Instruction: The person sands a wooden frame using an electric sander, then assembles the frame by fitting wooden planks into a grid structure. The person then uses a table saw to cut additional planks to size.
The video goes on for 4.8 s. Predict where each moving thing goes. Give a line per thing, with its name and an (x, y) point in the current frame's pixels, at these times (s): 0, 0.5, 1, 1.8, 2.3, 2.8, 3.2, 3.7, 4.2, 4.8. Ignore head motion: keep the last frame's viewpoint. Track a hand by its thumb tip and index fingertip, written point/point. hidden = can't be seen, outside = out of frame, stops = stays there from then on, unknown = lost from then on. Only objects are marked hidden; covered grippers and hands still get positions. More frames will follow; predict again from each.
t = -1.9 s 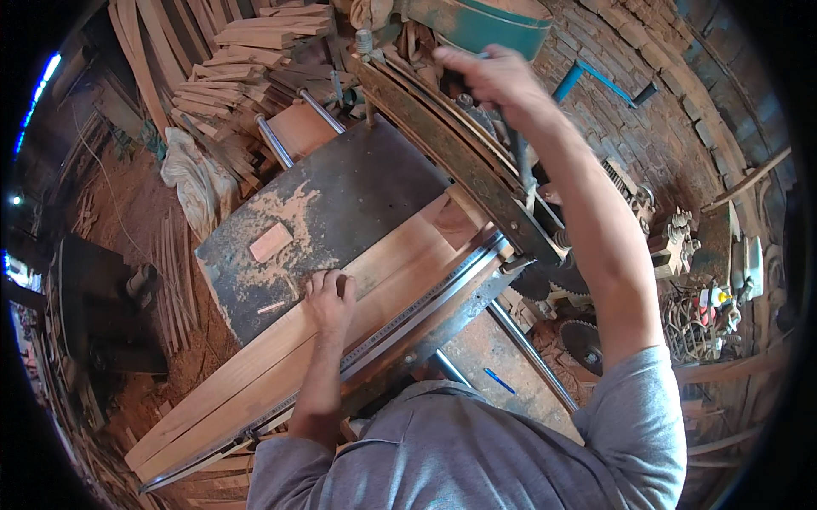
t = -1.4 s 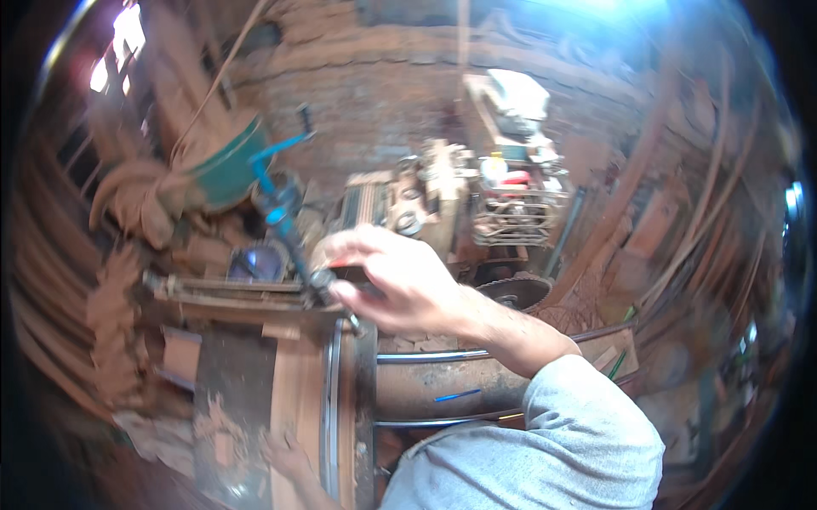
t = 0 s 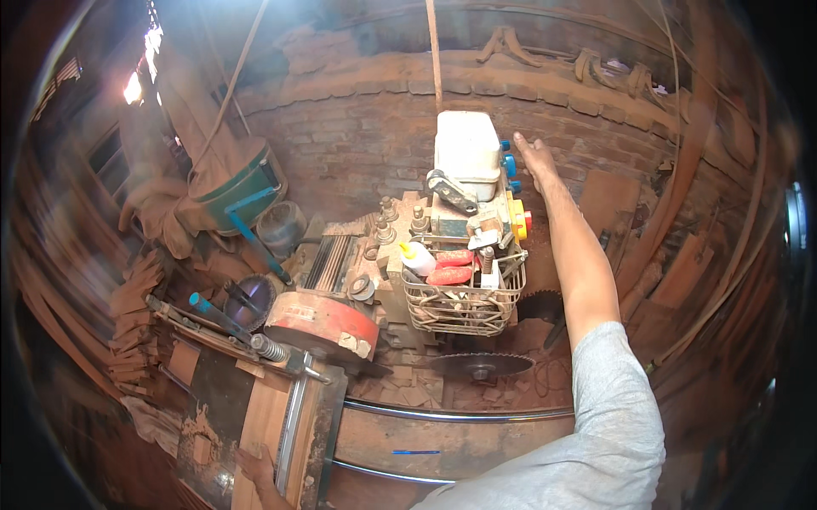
long wooden plank: (266, 472) (266, 470) (265, 474) (260, 509) outside outside outside outside outside (266, 506)
long wooden plank: (245, 465) (247, 458) (244, 474) (241, 505) (246, 502) (243, 507) (243, 504) stops
blue-tipped clamp lever: (220, 319) (220, 319) (220, 319) (220, 319) (257, 306) (252, 308) (261, 306) (271, 308) (261, 308) (266, 301)
left hand: (264, 446)/(236, 450) (265, 441)/(237, 445) (265, 439)/(239, 443) (272, 443)/(243, 444) (278, 450)/(247, 443) (280, 453)/(248, 445) (281, 455)/(250, 447) (280, 455)/(250, 447) (280, 452)/(248, 444) (272, 448)/(245, 442)
right hand: (509, 136)/(523, 149) (528, 173)/(532, 190) (531, 185)/(539, 207) (212, 314)/(231, 268) (235, 276)/(263, 289) (233, 278)/(261, 298) (248, 274)/(265, 296) (258, 269)/(269, 294) (240, 278)/(264, 296) (239, 281)/(253, 287)

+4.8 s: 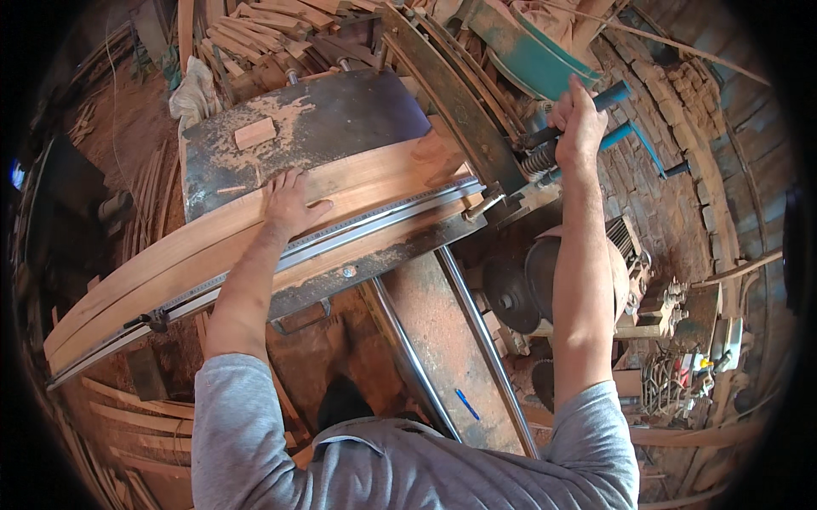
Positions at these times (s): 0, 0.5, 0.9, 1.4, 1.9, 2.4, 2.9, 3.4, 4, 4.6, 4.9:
long wooden plank: (243, 245) (240, 244) (233, 248) (227, 253) (210, 270) (186, 295) (243, 248) (207, 276) (228, 262) (234, 262) (239, 262)
long wooden plank: (232, 219) (226, 209) (232, 220) (229, 241) (225, 262) (206, 277) (251, 256) (229, 280) (207, 241) stops
chunky wooden block: (437, 153) (437, 153) (437, 153) (437, 153) (423, 133) (420, 134) (358, 89) stops
blue-tipped clamp lever: (574, 115) (572, 126) (578, 115) (569, 108) (464, 31) stops
sliding saw table with fence: (325, 127) (327, 130) (320, 127) (317, 113) (286, 130) stops
left hand: (325, 204)/(304, 172) (324, 199)/(302, 167) (327, 205)/(306, 172) (329, 208)/(306, 174) (336, 211)/(314, 176) (342, 203)/(319, 174) (223, 224)/(218, 202) (184, 266)/(177, 255) (178, 277)/(169, 277) (152, 298)/(145, 305) (147, 304)/(141, 311)
right hand: (572, 77)/(574, 95) (570, 90)/(574, 115) (572, 81)/(580, 103) (611, 80)/(589, 92) (430, 158)/(449, 150) (422, 143)/(443, 136) (360, 190)/(370, 176) (354, 221)/(380, 209) (357, 178)/(372, 177) (383, 185)/(384, 180) (408, 199)/(411, 188)

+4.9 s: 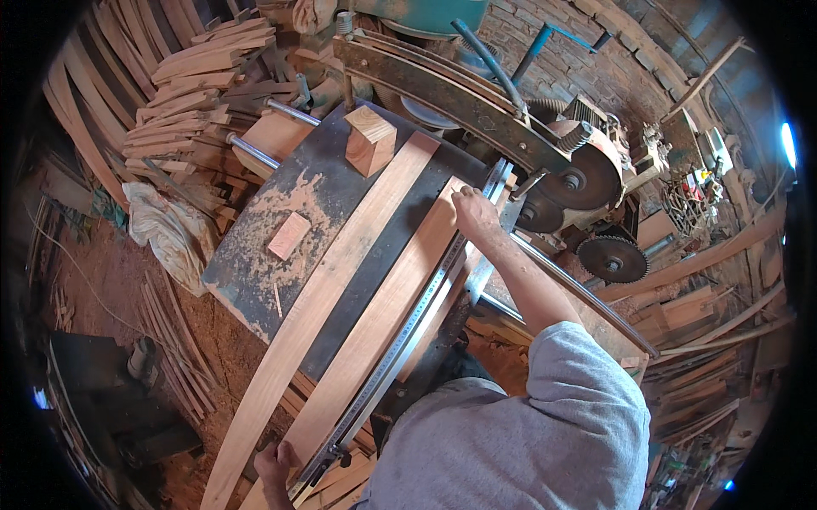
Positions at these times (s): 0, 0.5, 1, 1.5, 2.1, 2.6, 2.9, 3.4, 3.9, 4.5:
long wooden plank: (357, 354) (356, 347) (341, 373) (299, 430) (166, 486) hidden (117, 412) (283, 353) (299, 431) (308, 399)
right hand: (462, 214)/(457, 204) (457, 176)/(457, 173) (456, 115)/(456, 110) (402, 295)/(413, 262) (308, 254)/(301, 234) (199, 427)/(153, 341) unknown

